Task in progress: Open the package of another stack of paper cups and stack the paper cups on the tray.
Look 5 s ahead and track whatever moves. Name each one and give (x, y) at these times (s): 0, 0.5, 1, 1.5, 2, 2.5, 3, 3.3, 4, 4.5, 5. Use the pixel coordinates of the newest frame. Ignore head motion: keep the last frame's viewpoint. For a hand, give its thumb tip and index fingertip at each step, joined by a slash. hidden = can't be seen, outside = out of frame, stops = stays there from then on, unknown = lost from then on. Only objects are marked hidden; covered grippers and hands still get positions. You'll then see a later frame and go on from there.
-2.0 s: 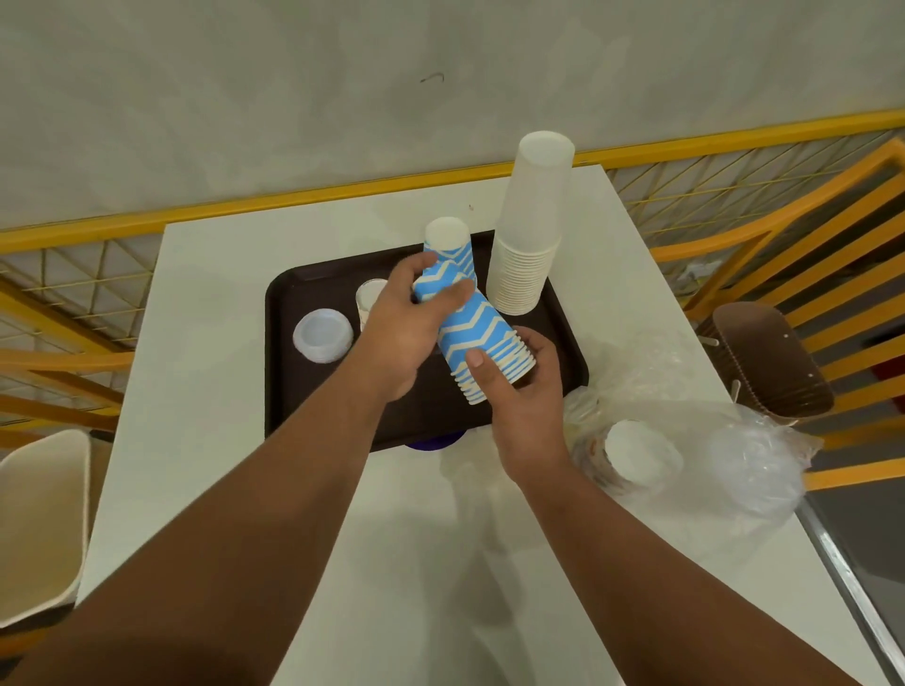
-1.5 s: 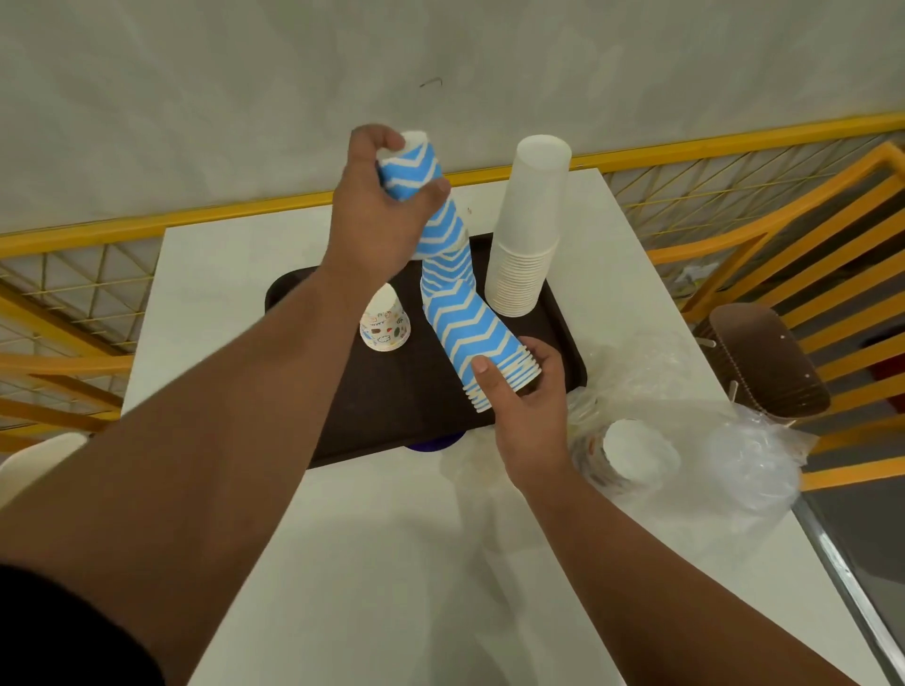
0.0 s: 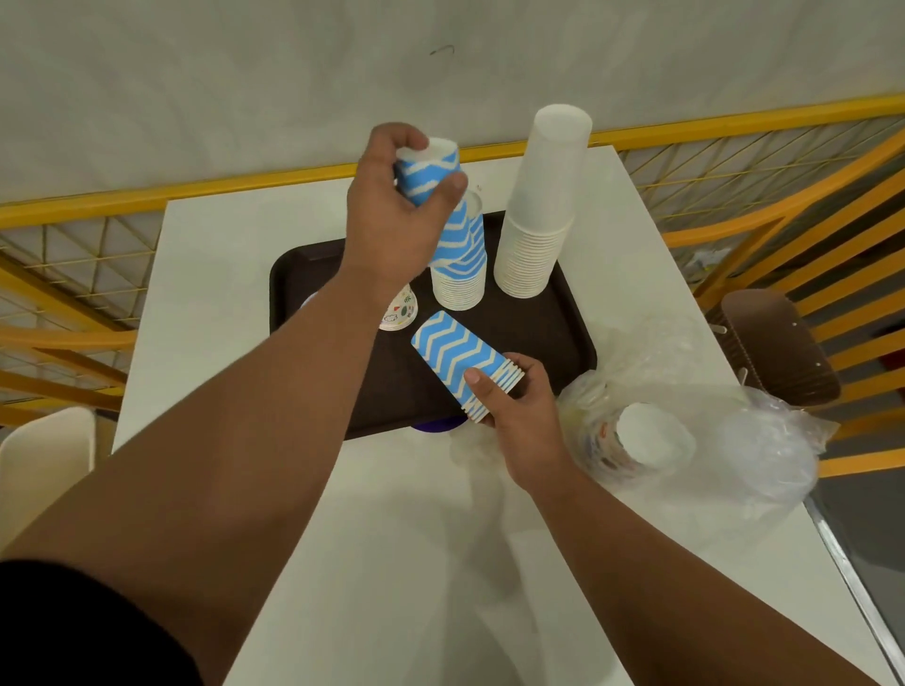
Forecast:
stack of blue zigzag paper cups: (464, 364) (462, 363) (463, 357) (463, 361) (458, 367) (451, 361) (463, 362) (459, 365) (449, 346) (460, 353) (465, 349)
blue zigzag paper cup: (436, 198) (462, 189) (460, 230) (460, 230) hidden hidden hidden hidden hidden hidden hidden
blue zigzag paper cup: hidden hidden (449, 345) (406, 252) (463, 228) (458, 228) (458, 228) hidden hidden hidden hidden
blue zigzag paper cup: hidden hidden hidden hidden hidden (440, 352) (407, 236) (460, 192) (456, 224) hidden hidden
blue zigzag paper cup: hidden hidden hidden hidden hidden hidden hidden hidden (440, 339) (438, 171) (459, 221)
left hand: (456, 176)/(421, 154) (486, 189)/(451, 165) (440, 295)/(413, 286) (419, 232)/(377, 218) (472, 228)/(457, 200) (428, 316)/(409, 312) (414, 205)/(372, 196) (480, 190)/(449, 159) (429, 310)/(408, 299) (451, 184)/(413, 145) (455, 223)/(433, 185)
right hand: (468, 374)/(497, 357) (467, 370)/(496, 355) (474, 362)/(484, 351) (459, 370)/(496, 353) (464, 374)/(495, 356) (464, 361)/(483, 339) (472, 379)/(500, 351) (471, 382)/(498, 354) (457, 367)/(484, 332) (469, 372)/(501, 342) (479, 368)/(506, 339)

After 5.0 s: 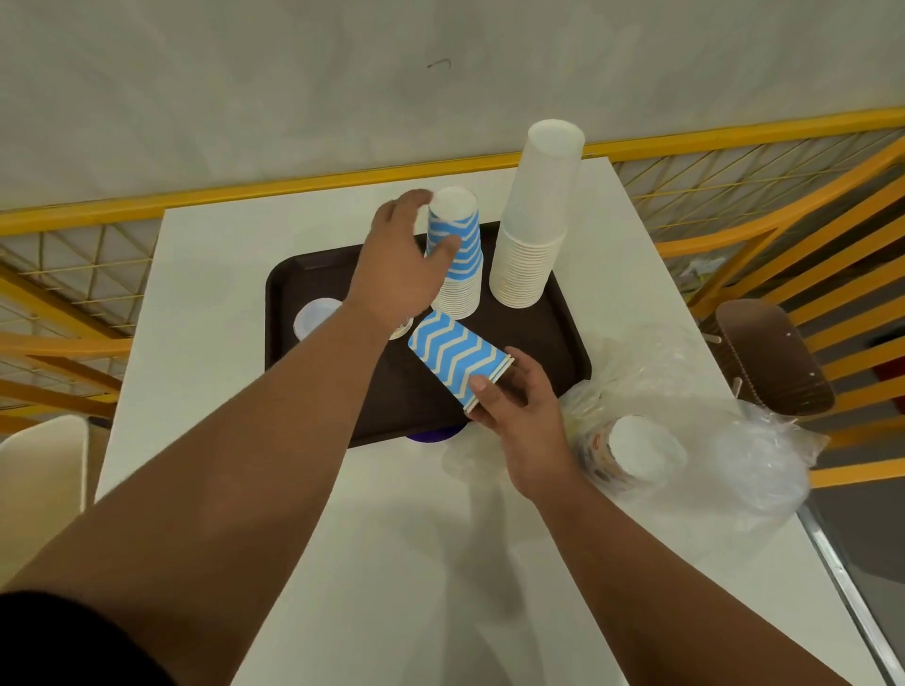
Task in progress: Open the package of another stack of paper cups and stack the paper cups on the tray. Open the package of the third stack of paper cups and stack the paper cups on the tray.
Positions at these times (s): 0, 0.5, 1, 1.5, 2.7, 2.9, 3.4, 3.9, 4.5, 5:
stack of blue zigzag paper cups: (460, 359) (442, 354) (454, 361) (459, 350) (460, 208) (463, 229) (454, 229) stops
blue zigzag paper cup: hidden (434, 347) (441, 162) (456, 231) hidden hidden hidden hidden hidden hidden
stack of colorful doodle paper cups: (631, 454) (631, 454) (631, 454) (631, 454) (631, 454) (631, 454) (631, 454) (607, 454) (588, 489) (503, 559)
clear plastic cup sleeve: (621, 450) (621, 450) (621, 450) (621, 450) (621, 450) (621, 450) (621, 450) (581, 445) (587, 479) (502, 549)
left hand: (450, 235)/(428, 197) (422, 324)/(404, 317) (458, 179)/(418, 137) (442, 238)/(413, 208) (468, 225)/(447, 173) (466, 243)/(451, 195) (437, 353)/(411, 302) (582, 478)/(567, 445) (626, 511)/(634, 441) (571, 615)/(545, 529)
right hand: (473, 379)/(500, 350) (443, 389)/(479, 347) (458, 387)/(493, 358) (467, 378)/(498, 351) (431, 411)/(450, 379) (431, 412)/(450, 380) (406, 444)/(410, 419) (555, 528)/(545, 533) (646, 629)/(629, 614) (565, 584)/(556, 587)

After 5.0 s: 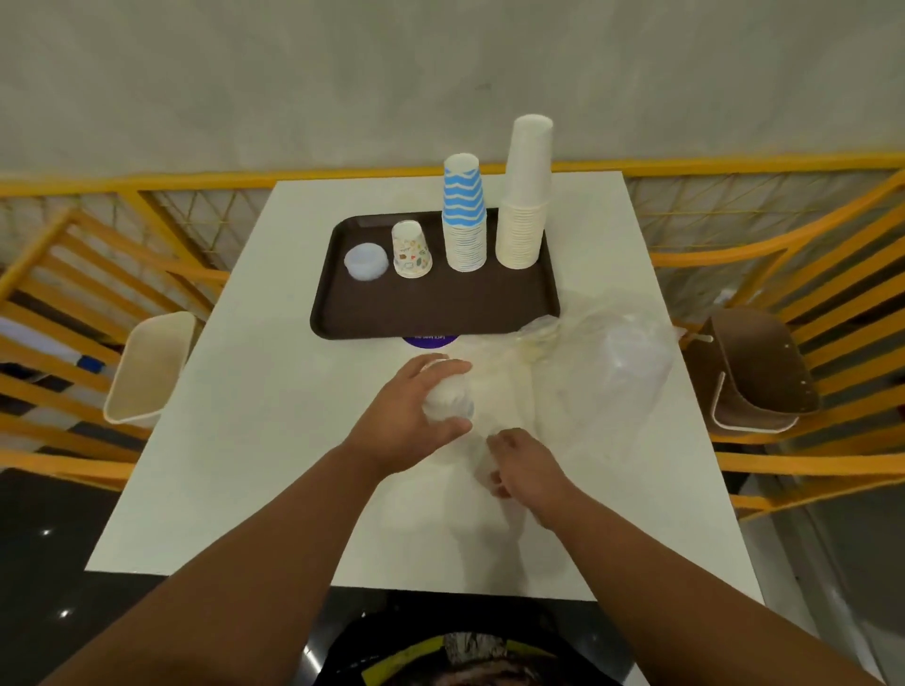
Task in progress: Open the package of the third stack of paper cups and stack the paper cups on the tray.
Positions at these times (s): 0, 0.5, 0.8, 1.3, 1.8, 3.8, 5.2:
stack of colorful doodle paper cups: (447, 403) (383, 403) (347, 347) (314, 315) (336, 309) (342, 273) (345, 341)
clear plastic cup sleeve: (450, 403) (388, 399) (355, 342) (362, 333) (384, 330) (401, 308) (346, 337)
left hand: (475, 419)/(468, 361) (357, 365)/(337, 340) (354, 346)/(345, 319) (288, 286)/(321, 292) (284, 279)/(350, 292) (302, 249)/(322, 266) (319, 336)/(286, 286)
right hand: (490, 432)/(488, 446) (402, 405)/(392, 404) (371, 363)/(363, 359) (428, 358)/(431, 346) (404, 346)/(337, 272) (390, 307)/(386, 304) (356, 340)/(370, 325)

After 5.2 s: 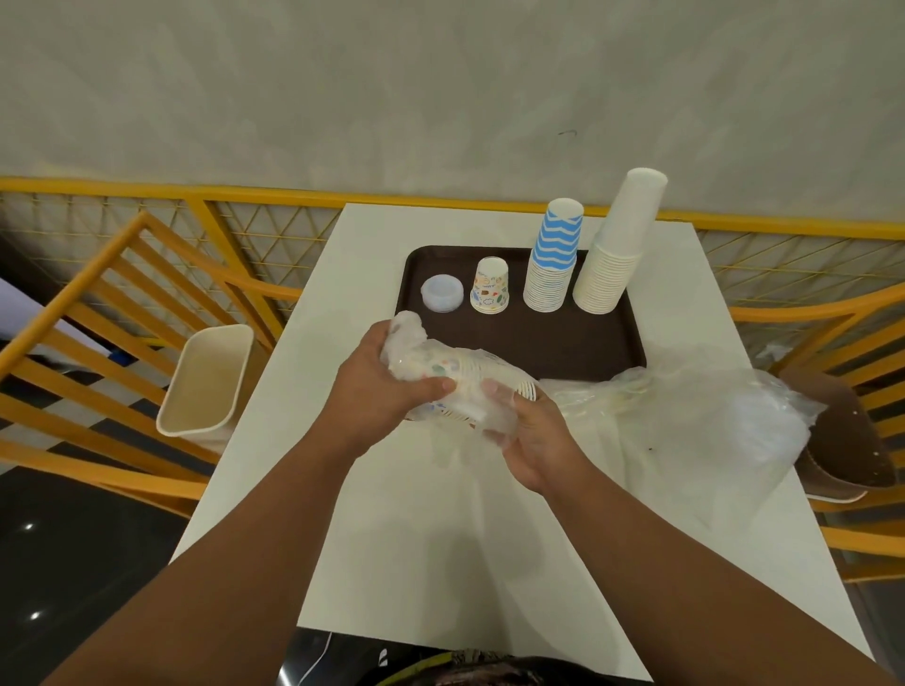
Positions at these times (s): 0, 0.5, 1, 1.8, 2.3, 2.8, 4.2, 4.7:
stack of colorful doodle paper cups: (467, 385) (440, 422) (422, 446) (421, 427) stops
clear plastic cup sleeve: (445, 375) (415, 410) (444, 439) (494, 272) (546, 259) (607, 261) (655, 385) (635, 401)
left hand: (449, 380)/(412, 323) (416, 412)/(390, 347) (448, 406)/(439, 367) (546, 264)/(521, 236) (594, 147)/(558, 163) (670, 254)/(616, 185) (628, 407)/(636, 383) (619, 418)/(616, 403)
right hand: (479, 385)/(481, 367) (430, 430)/(442, 414) (427, 432)/(427, 423) (457, 328)/(497, 241) (508, 342)/(533, 280) (647, 182)/(607, 200) (679, 384)/(663, 372) (645, 374)/(657, 383)

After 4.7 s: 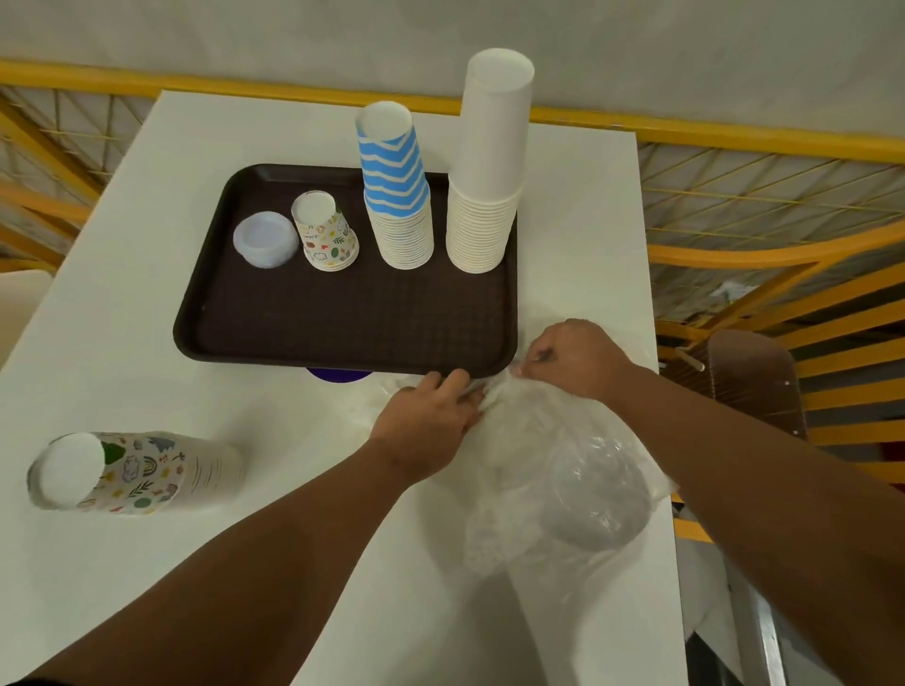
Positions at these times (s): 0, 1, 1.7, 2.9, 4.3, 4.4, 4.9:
stack of colorful doodle paper cups: (134, 472) (134, 472) (134, 472) (149, 465) (301, 280) (298, 283) (276, 299)
clear plastic cup sleeve: (498, 396) (506, 384) (520, 364) (456, 400) stops
colorful doodle paper cup: hidden hidden hidden hidden (322, 229) (323, 231) (246, 186)
left hand: (469, 422)/(472, 399) (476, 415)/(489, 369) (474, 393)/(476, 353) (124, 426)/(137, 402) (325, 235)/(326, 200) (322, 229)/(325, 203) (269, 227)/(273, 207)
right hand: (511, 365)/(530, 373) (518, 329)/(543, 346) (515, 279)/(538, 283) (122, 511)/(184, 439) (281, 271)/(316, 255) (279, 272)/(313, 262) (241, 291)/(291, 271)

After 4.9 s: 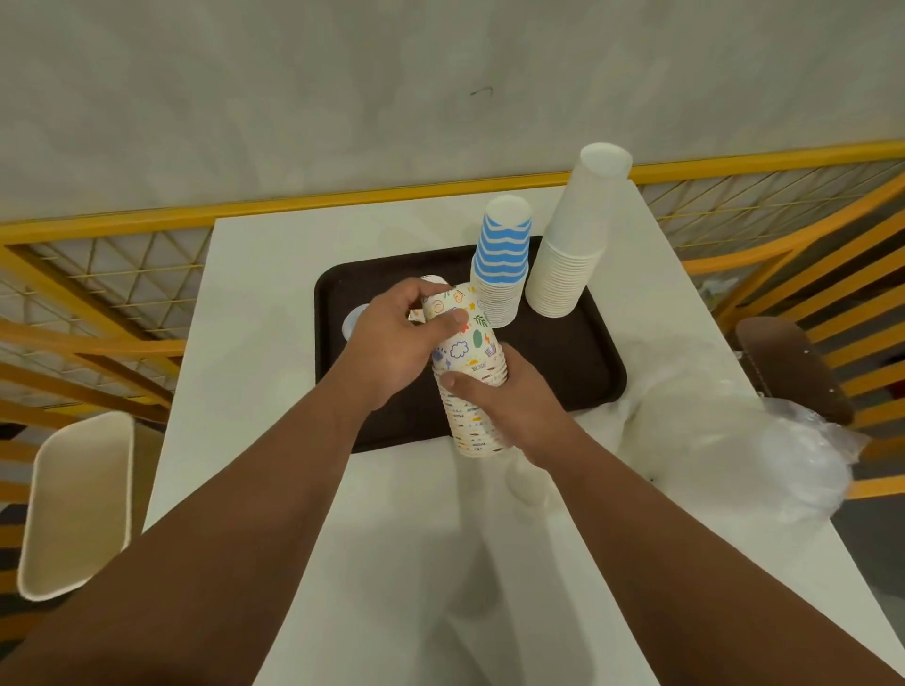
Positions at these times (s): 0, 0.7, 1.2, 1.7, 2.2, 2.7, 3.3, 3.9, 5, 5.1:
stack of colorful doodle paper cups: (471, 372) (501, 362) (487, 361) (484, 366) (496, 365) (493, 365) (486, 373) (498, 371) stops
colorful doodle paper cup: (462, 325) (433, 285) (434, 284) (434, 284) (434, 284) hidden hidden hidden hidden hidden
colorful doodle paper cup: hidden hidden hidden (477, 327) (439, 252) (438, 290) (438, 290) hidden hidden hidden
colorful doodle paper cup: hidden hidden hidden hidden hidden hidden (478, 335) (433, 286) (431, 314) (431, 314)
colorful doodle paper cup: hidden hidden hidden hidden hidden hidden hidden (491, 336) (434, 244) (425, 248)
left hand: (460, 312)/(452, 295) (438, 295)/(429, 269) (461, 274)/(457, 253) (478, 300)/(466, 287) (451, 264)/(432, 240) (451, 277)/(447, 269) (478, 317)/(459, 296) (442, 293)/(425, 260) (434, 233)/(415, 207) (429, 249)/(411, 209)
right hand: (442, 372)/(460, 346) (483, 355)/(504, 345) (470, 355)/(479, 344) (458, 368)/(480, 341) (476, 363)/(501, 345) (474, 361)/(490, 351) (465, 373)/(484, 351) (480, 371)/(500, 354) stops

